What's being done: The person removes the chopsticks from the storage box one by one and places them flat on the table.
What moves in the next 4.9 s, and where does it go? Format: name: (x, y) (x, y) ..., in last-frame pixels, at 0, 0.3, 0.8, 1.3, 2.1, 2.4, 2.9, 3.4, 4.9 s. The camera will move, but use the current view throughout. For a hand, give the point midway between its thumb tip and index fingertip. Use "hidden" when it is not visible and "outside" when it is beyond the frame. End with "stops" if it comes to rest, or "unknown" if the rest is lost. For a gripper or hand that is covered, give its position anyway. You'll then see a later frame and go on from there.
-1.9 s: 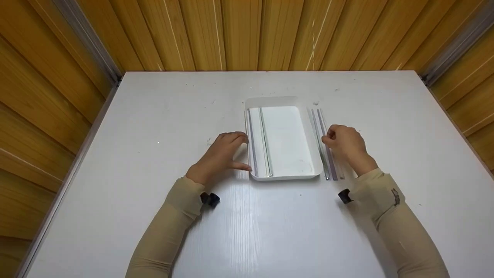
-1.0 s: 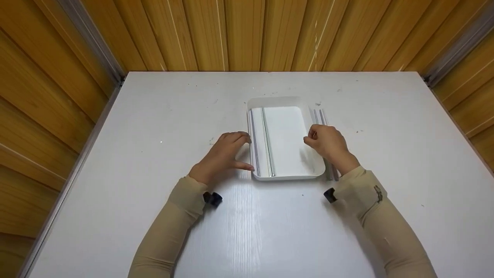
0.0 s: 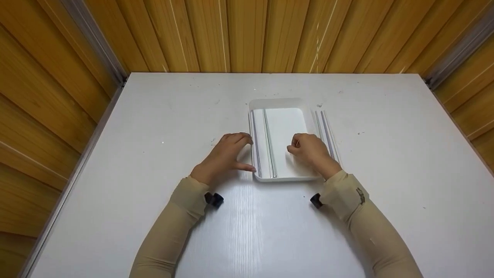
right hand: (296, 151) (291, 153) (287, 154) (284, 157) (280, 162) stops

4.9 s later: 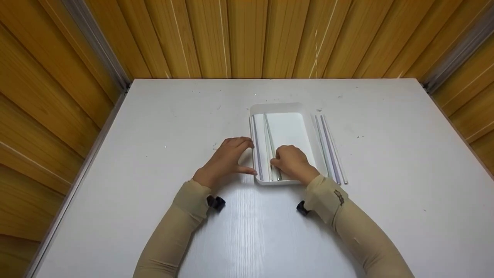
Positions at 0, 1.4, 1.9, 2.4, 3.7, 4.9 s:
pale green chopstick: (272, 146) (278, 144) (284, 143) (287, 142) (306, 139) (328, 141)
right hand: (281, 165) (289, 161) (295, 159) (299, 159) (319, 155) (339, 155)

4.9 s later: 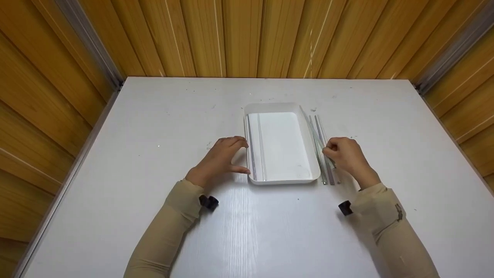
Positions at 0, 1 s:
right hand: (332, 155) (342, 156)

